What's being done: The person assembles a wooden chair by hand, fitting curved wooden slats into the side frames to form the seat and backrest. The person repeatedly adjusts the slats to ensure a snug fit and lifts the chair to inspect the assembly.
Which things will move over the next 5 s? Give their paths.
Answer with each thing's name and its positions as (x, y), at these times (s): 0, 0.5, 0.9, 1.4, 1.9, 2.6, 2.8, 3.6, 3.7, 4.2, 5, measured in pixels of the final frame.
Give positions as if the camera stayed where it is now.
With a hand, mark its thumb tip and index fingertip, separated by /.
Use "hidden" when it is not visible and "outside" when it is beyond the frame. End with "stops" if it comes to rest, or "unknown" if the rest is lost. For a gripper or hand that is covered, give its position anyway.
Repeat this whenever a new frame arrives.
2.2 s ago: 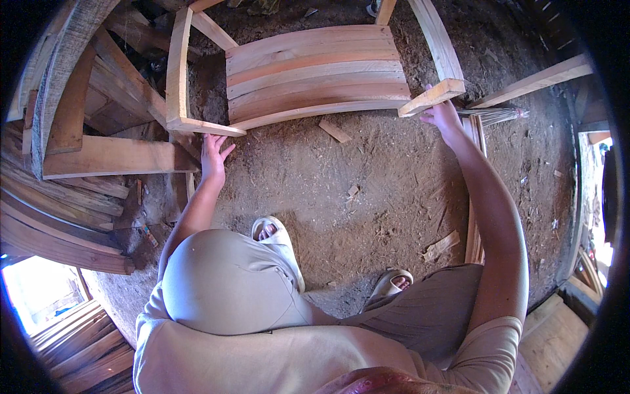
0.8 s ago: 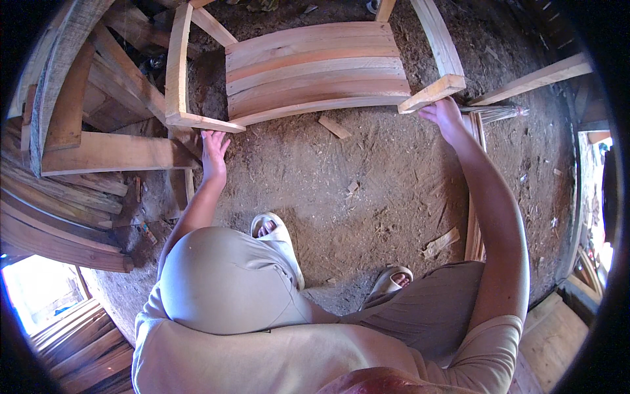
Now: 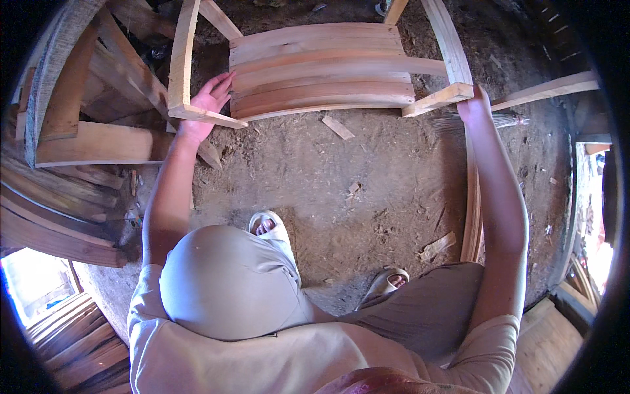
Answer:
thin wooden slat: (349, 64) (458, 49) (519, 96) (531, 125) (503, 99) (498, 37) (480, 32) (477, 27) (476, 30) (495, 54) (496, 54)
thin wooden slat: (323, 104) (323, 104) (323, 104) (323, 104) (323, 104) (323, 104) (323, 104) (323, 104) (323, 104) (337, 102) (344, 105)
left hand: (199, 85)/(228, 75) (175, 122)/(193, 110) (163, 123)/(153, 118) (308, 112)/(311, 88) (299, 120)/(300, 100) (315, 121)/(315, 99) (318, 123)/(317, 101) (309, 128)/(310, 100) (309, 132)/(311, 103) (322, 136)/(323, 107) (341, 128)/(334, 105)
right hand: (462, 78)/(457, 74) (545, 81)/(542, 79) unknown

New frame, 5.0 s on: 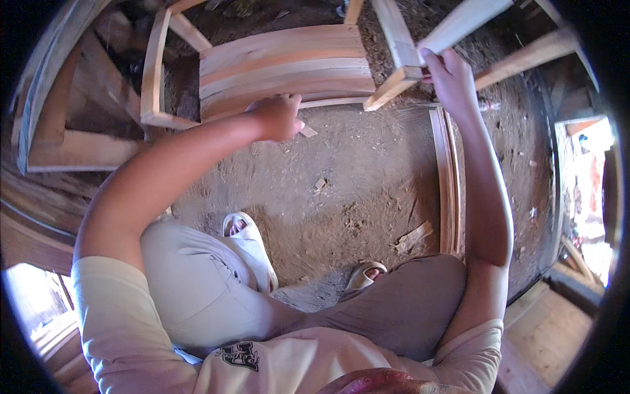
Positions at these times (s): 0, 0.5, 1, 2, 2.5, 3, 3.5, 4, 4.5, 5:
thin wooden slat: (445, 34) (408, 14) (374, 20) (362, 18) (359, 13) (358, 13) (390, 24) (436, 42) (433, 75) (437, 94)
thin wooden slat: (303, 104) (364, 111) (364, 111) (364, 111) (364, 111) (364, 111) (364, 111) (289, 106) (288, 102) (258, 84)
left hand: (300, 125)/(293, 105) (409, 47)/(402, 17) (418, 48)/(404, 45) (413, 79)/(420, 59) (406, 76)/(420, 62) (402, 75)/(413, 61) (384, 84)/(383, 39) (276, 107)/(277, 93) (273, 100)/(272, 98) (239, 102)/(229, 98)
right hand: (425, 50)/(425, 55) (417, 67)/(403, 55) (390, 89)/(377, 75) (368, 103)/(367, 94) (374, 100)/(370, 97) (370, 103)/(369, 97) (369, 102)/(374, 88) (399, 111)/(400, 103) (438, 151)/(441, 146) (445, 158)/(444, 151)

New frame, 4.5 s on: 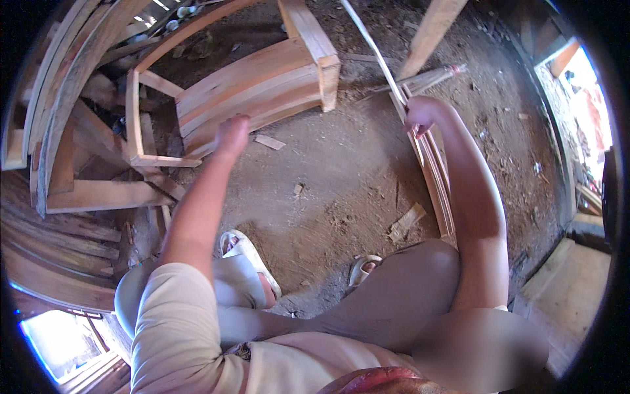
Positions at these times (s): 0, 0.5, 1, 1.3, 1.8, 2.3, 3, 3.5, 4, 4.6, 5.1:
thin wooden slat: (379, 57) (390, 75) (407, 85) (429, 100) (420, 173) (469, 199) (279, 216) (257, 205) (191, 195) (336, 113) (383, 89)
thin wooden slat: (254, 123) (201, 116) (411, 183) (425, 175) (440, 154) (440, 154) hidden hidden hidden hidden hidden
bundle of thin wooden slats: (433, 172) (433, 172) (433, 172) (433, 172) (433, 172) (426, 159) (426, 142) (432, 138) (445, 134) (419, 103) (366, 54)
left hand: (242, 125)/(242, 123) (196, 134)/(189, 132) (421, 201)/(426, 199) (432, 173)/(445, 169) (394, 171)/(417, 154) (447, 199)/(444, 184) (247, 226)/(238, 217) (239, 216)/(228, 208) (241, 207)/(238, 207) (283, 125)/(284, 113) (316, 89)/(309, 80)
right hand: (405, 130)/(409, 124) (415, 135)/(416, 128) (456, 136)/(456, 131) (456, 147)/(460, 146) (428, 210)/(438, 209) (417, 207)/(448, 186) (437, 197)/(450, 185) (447, 194)/(452, 186) (415, 91)/(421, 85) (359, 125)/(352, 116) (397, 71)/(385, 81)

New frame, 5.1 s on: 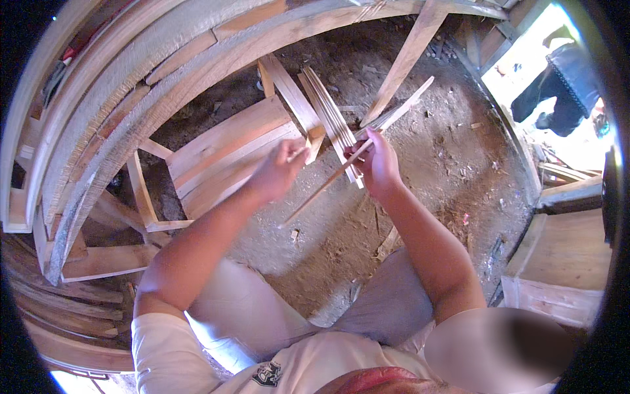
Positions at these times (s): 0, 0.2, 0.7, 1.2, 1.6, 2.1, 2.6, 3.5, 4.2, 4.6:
wooden chair frame with slatted panel: (231, 153) (230, 146) (242, 174) (270, 189) (270, 184) (248, 204) (250, 210) (252, 212) (255, 214) (262, 214)
thin wooden slat: (362, 148) (371, 156) (375, 164) (383, 161) (367, 143) (317, 125) (358, 122) (298, 124) (295, 131) (304, 130)
left hand: (313, 155)/(302, 144) (307, 103)/(303, 109) (339, 138)/(331, 145) (286, 123)/(291, 147) (236, 117)/(265, 141) (192, 224)/(193, 219) (191, 241)/(193, 232) (225, 266)/(218, 253) (229, 181)/(218, 181) (280, 131)/(288, 100)
right hand: (372, 131)/(363, 141) (379, 133)/(376, 143) (378, 137)/(376, 149) (380, 138)/(380, 147) (359, 160)/(371, 162) (324, 146)/(331, 123) (346, 130)/(355, 136) (322, 155)/(333, 150) (322, 161)/(330, 154) (321, 160)/(331, 153)

